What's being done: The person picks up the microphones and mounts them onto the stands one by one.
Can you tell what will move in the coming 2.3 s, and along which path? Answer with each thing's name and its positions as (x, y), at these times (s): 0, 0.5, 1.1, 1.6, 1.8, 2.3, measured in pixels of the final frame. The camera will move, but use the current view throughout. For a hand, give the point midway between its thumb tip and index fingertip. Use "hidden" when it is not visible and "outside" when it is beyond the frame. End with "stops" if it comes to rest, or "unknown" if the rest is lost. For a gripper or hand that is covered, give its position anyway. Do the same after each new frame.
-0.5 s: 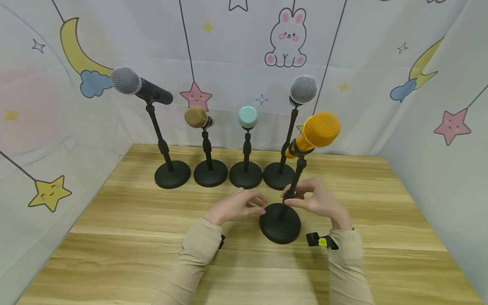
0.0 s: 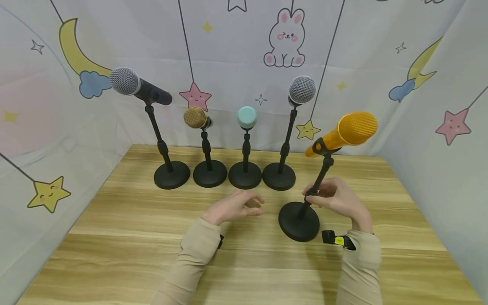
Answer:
orange microphone on black stand: (327, 164) (337, 154) (345, 145) (344, 134) (343, 131) (341, 126)
right hand: (300, 195) (309, 184) (317, 172) (318, 165) (318, 161) (316, 155)

